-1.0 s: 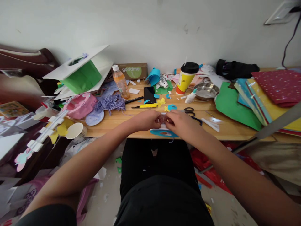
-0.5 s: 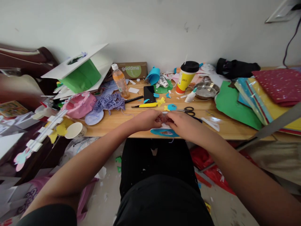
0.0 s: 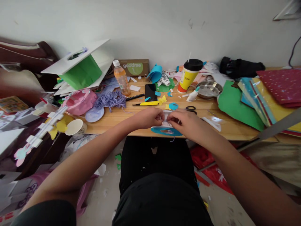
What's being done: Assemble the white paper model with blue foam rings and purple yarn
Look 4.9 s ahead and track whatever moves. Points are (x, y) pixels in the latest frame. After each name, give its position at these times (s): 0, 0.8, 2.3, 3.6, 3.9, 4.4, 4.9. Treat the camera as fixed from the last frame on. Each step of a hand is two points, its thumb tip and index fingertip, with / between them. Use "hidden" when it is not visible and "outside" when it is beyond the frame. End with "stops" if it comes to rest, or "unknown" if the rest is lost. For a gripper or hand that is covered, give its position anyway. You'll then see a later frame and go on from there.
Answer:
left hand: (159, 122)/(162, 123) (158, 121)/(162, 122) (159, 121)/(162, 123) (162, 121)/(167, 122) (161, 121)/(167, 121) (163, 121)/(166, 121) (165, 122)/(166, 119)
right hand: (171, 121)/(169, 123) (170, 118)/(167, 117) (170, 120)/(168, 121) (171, 121)/(173, 124) (172, 120)/(174, 125) (172, 120)/(167, 122) (172, 119)/(168, 121)

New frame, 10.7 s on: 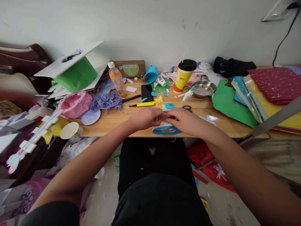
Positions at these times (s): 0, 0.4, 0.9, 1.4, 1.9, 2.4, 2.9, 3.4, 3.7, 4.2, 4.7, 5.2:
right hand: (168, 119)/(165, 123) (167, 119)/(168, 123) (170, 119)/(170, 122) (171, 119)/(166, 113) (170, 119)/(165, 113) (170, 120)/(168, 120) (165, 122)/(166, 124) (167, 121)/(168, 123) (169, 119)/(169, 120) (168, 119)/(169, 120) (172, 118)/(170, 119) (171, 121)/(172, 126)

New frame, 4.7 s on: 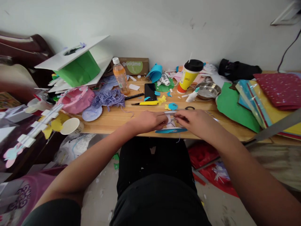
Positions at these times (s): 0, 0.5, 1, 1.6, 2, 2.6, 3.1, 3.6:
left hand: (163, 125)/(164, 124) (163, 125)/(163, 124) (163, 123)/(162, 123) (166, 126)/(167, 126) (167, 124)/(169, 122) (166, 125)/(168, 125) (168, 127)/(172, 124) (173, 127)/(174, 123)
right hand: (176, 119)/(174, 119) (175, 122)/(176, 127) (173, 120)/(172, 122) (173, 121)/(172, 122) (172, 122)/(171, 123) (174, 125)/(174, 127) (175, 126)/(175, 126) (176, 124)/(178, 124)

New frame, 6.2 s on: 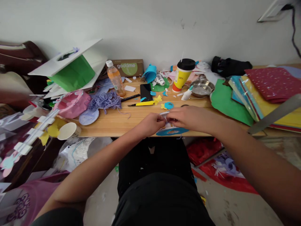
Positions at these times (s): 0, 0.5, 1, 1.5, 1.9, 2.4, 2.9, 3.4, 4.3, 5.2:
white paper model with blue foam rings: (170, 125) (171, 126) (171, 125) (170, 126) (170, 124) (171, 123) (170, 121) (170, 121) (160, 122) (161, 123)
left hand: (166, 123)/(165, 128) (164, 127)/(167, 128) (165, 123)/(163, 129) (167, 123)/(166, 129) (168, 120)/(167, 126) (168, 121)/(168, 120) (164, 119)/(167, 119) (169, 117)/(169, 119) (148, 119)/(150, 120) (151, 120)/(151, 121)

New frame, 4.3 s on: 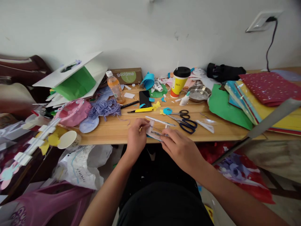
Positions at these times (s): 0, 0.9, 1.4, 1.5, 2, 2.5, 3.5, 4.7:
white paper model with blue foam rings: (159, 129) (160, 129) (162, 126) (161, 126) (161, 126) (163, 124) (163, 127) (159, 132)
left hand: (147, 126)/(149, 127) (149, 126)/(150, 128) (151, 130)/(149, 132) (151, 130)/(149, 132) (150, 132)/(150, 133) (152, 135)/(151, 133) (155, 134)/(153, 135) (152, 133)/(152, 133)
right hand: (165, 140)/(160, 140) (167, 139)/(162, 137) (175, 142)/(165, 137) (175, 143)/(164, 138) (175, 142)/(166, 136) (175, 142)/(171, 138) (182, 137)/(173, 136) (174, 140)/(170, 137)

